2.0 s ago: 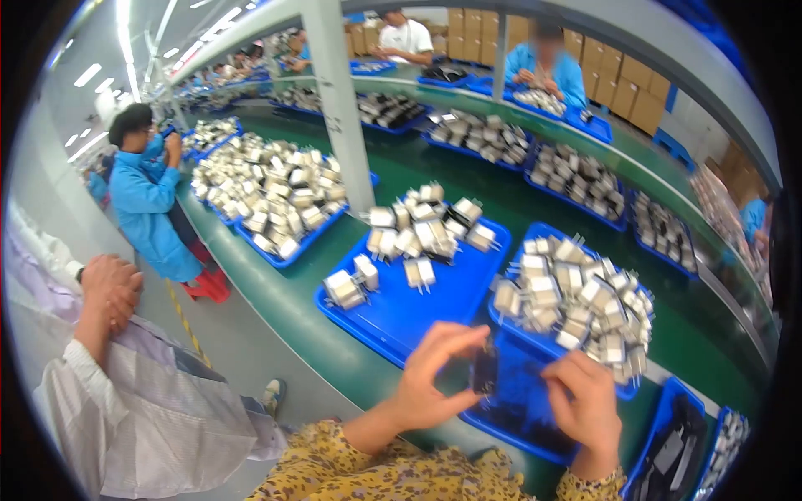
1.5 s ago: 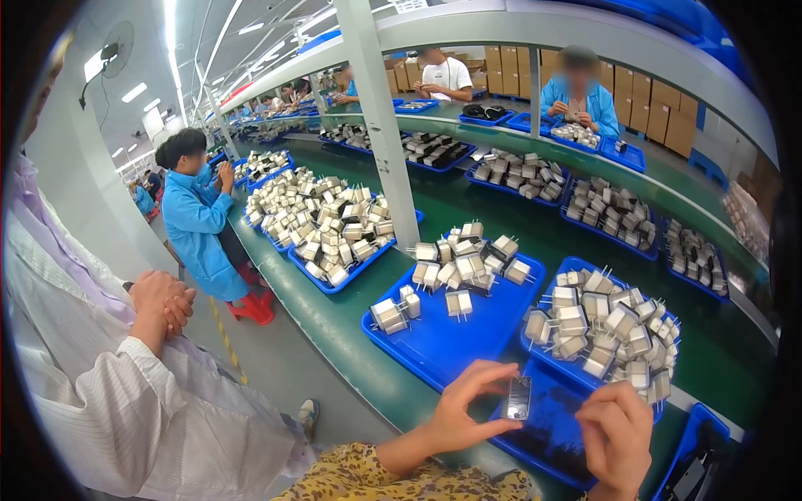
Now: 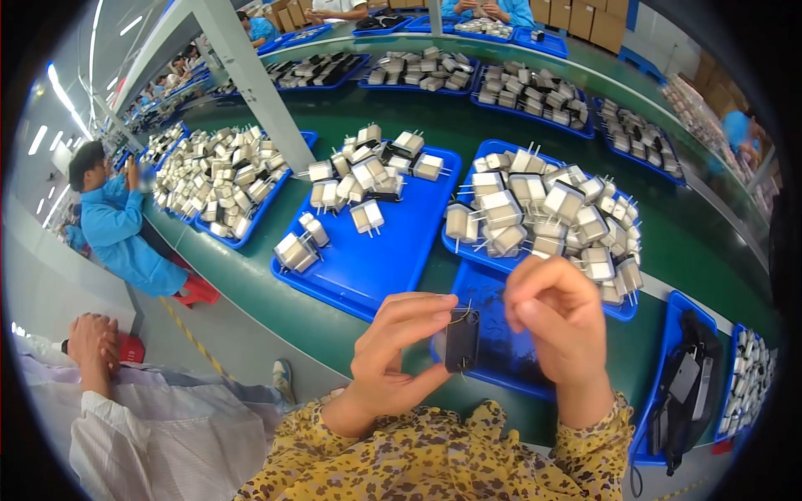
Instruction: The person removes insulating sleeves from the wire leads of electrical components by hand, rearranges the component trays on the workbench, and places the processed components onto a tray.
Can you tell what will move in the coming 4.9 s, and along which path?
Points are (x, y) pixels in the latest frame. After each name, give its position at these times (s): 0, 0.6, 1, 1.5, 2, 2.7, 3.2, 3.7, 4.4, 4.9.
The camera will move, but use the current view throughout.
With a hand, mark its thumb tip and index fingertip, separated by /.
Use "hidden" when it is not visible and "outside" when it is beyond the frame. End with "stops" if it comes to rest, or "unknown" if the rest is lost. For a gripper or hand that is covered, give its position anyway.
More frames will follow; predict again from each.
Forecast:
white charger with black end and wire leads: (457, 339) (469, 341) (477, 341) (476, 341) hidden hidden hidden (475, 339) (468, 338) (461, 330)
right hand: (521, 307)/(518, 293) (503, 290)/(494, 279) stops

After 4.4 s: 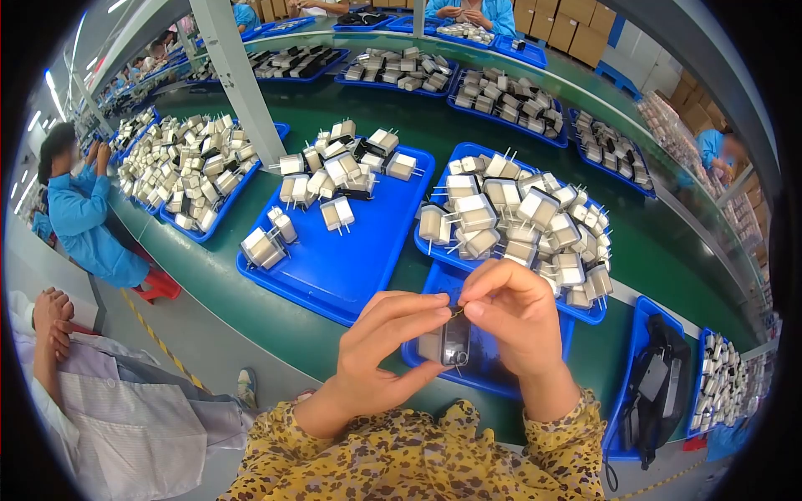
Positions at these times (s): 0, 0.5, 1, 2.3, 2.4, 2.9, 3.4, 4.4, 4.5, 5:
white charger with black end and wire leads: (447, 339) (439, 332) (442, 331) (612, 237) (603, 244) (595, 243) hidden hidden hidden hidden
blue tray heaped with chargers: (515, 229) (515, 229) (515, 229) (515, 229) (515, 229) (515, 229) (526, 238) (537, 237) (537, 237) (531, 228)
white charger with prongs and wire leads: (337, 213) (337, 213) (337, 213) (345, 208) (340, 208) (349, 237) (342, 238) stops
blue tray holding a black bag and devices: (649, 381) (649, 381) (649, 381) (649, 381) (649, 381) (649, 381) (649, 381) (619, 376) (616, 379) (628, 376)
left hand: (438, 361)/(447, 313) (425, 353)/(442, 308) (422, 347)/(446, 311) (357, 249)/(354, 210) (354, 252)/(354, 216) (358, 253)/(357, 222) (403, 253)/(403, 219) (425, 260)/(413, 215) (423, 260)/(411, 216) (425, 258)/(421, 218)
right hand: (470, 304)/(469, 288) (460, 309)/(457, 290) (458, 301)/(464, 296) (621, 242)/(623, 224) (618, 239)/(619, 225) (614, 237)/(613, 229) (608, 277)/(602, 267) (662, 399)/(663, 398) (660, 397)/(670, 396) (600, 295)/(597, 281)

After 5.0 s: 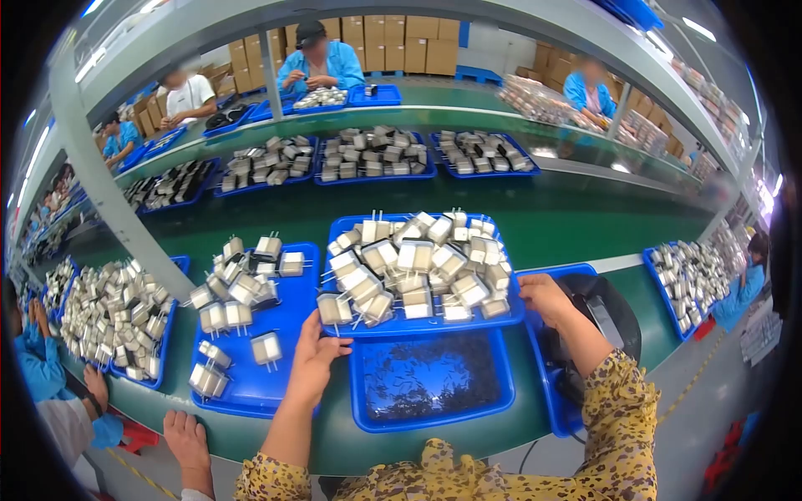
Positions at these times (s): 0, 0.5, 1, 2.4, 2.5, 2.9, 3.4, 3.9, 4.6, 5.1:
blue tray heaped with chargers: (420, 272) (418, 270) (472, 257) (647, 307) (648, 305) (654, 297) (632, 309) stops
left hand: (337, 339)/(322, 306) (342, 324)/(326, 305) (381, 315)/(358, 282) (364, 378)/(336, 334) (364, 378)/(337, 335) (342, 376)/(334, 352) (333, 389)/(318, 371) (330, 404)/(322, 391) (360, 400)/(357, 391) (361, 402)/(360, 393)
right hand: (516, 291)/(509, 281) (510, 309)/(501, 275) (563, 317)/(557, 278) (653, 367)/(656, 362) (655, 363)/(657, 360) (662, 343)/(658, 344) (602, 280)/(598, 256) (482, 368)/(466, 344) unknown

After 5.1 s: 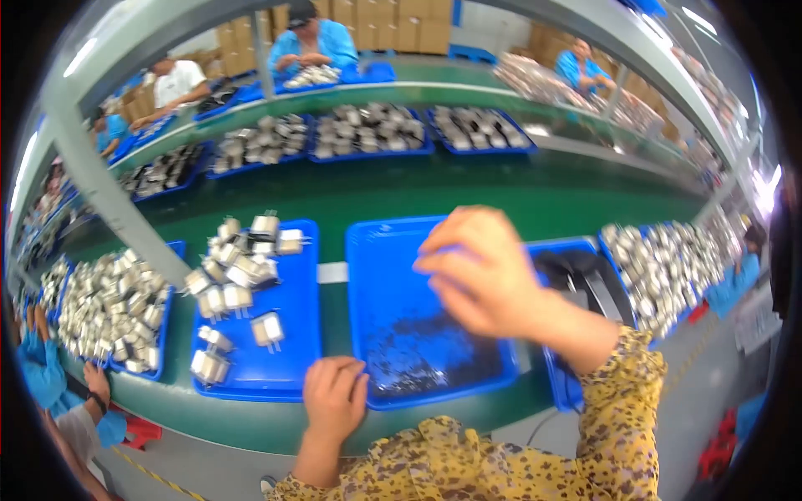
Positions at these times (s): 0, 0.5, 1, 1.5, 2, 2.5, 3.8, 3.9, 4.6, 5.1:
blue tray partly filled with chargers: (257, 309) (257, 309) (257, 309) (257, 309) (257, 309) (257, 309) (263, 316) (266, 297) (343, 234) (358, 240)
white charger with prongs: (198, 282) (198, 282) (198, 282) (198, 282) (198, 282) (198, 282) (198, 282) (198, 282) (198, 282) (208, 239)
left hand: (366, 379)/(365, 369) (384, 383)/(377, 366) (390, 389)/(384, 370) (388, 389)/(382, 372) (366, 386)/(351, 367) (329, 389)/(314, 389) (252, 415)/(231, 404) (251, 403)/(235, 392) (209, 333)/(184, 307) (224, 231)/(219, 232)
right hand: (443, 282)/(428, 268) (446, 324)/(433, 300) (440, 344)/(429, 329) (391, 295)/(379, 279) (398, 342)/(386, 336) (365, 340)/(353, 334) (317, 328)/(328, 300) (332, 320)/(342, 288) (431, 260)/(434, 229) (453, 271)/(454, 238)

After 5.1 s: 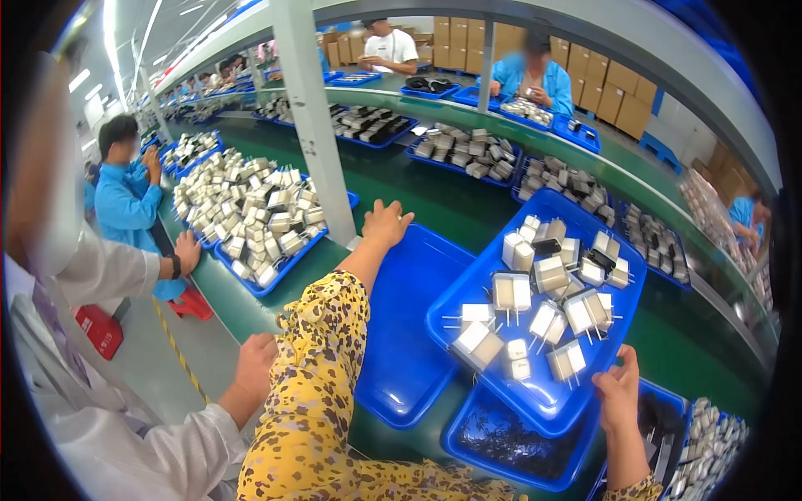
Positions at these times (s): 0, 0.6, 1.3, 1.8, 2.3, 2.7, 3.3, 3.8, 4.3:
blue tray partly filled with chargers: (541, 307) (526, 333) (528, 358) (435, 332) (403, 386) (389, 331) stops
empty blue tray: (407, 326) (407, 326) (373, 266) (296, 249) (381, 259) (477, 296) (565, 325) (538, 322) (530, 336)
white charger with prongs and wire leads: (566, 361) (566, 361) (566, 361) (566, 361) (566, 361) (566, 361) (566, 361) (566, 361) (402, 372)
white charger with prongs: (390, 213) (535, 336) (535, 336) hidden hidden hidden hidden hidden hidden
left hand: (408, 215)/(401, 212) (484, 368)/(507, 342) (337, 332)/(303, 303) (308, 342)/(269, 364) (334, 337)/(295, 327) (375, 331)/(350, 297) (484, 474)/(491, 456) (474, 470)/(478, 453) (417, 370)/(407, 352)
right hand: (595, 377)/(611, 350) (566, 388)/(582, 362) (584, 401)/(599, 376) (472, 361)/(492, 341) (430, 346)/(441, 333) (538, 381)/(554, 366) (567, 369)/(566, 358) (529, 378)/(542, 355) (495, 433)/(501, 423)

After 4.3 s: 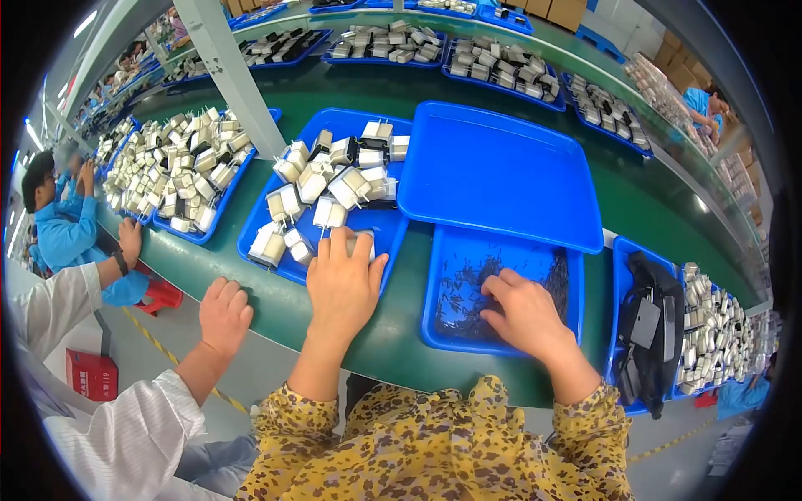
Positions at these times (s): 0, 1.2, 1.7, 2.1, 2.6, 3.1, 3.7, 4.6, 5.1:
white charger with prongs and wire leads: (356, 245) (441, 297) (438, 296) (443, 300) (461, 303) (454, 306) (444, 311) (434, 313) (437, 314)
left hand: (381, 259)/(365, 240) (429, 336)/(431, 264) (429, 341)/(421, 262) (441, 343)/(438, 270) (461, 357)/(459, 287) (465, 361)/(462, 288) (464, 359)/(462, 287) (446, 348)/(461, 292) (445, 351)/(456, 296)
right hand: (489, 310)/(492, 297) (500, 281)/(502, 277) (482, 296)/(482, 289) (485, 289)/(486, 282) (490, 277)/(485, 265) (490, 281)/(490, 269) (486, 285)/(487, 272) (484, 295)/(481, 287) (482, 298)/(480, 293)

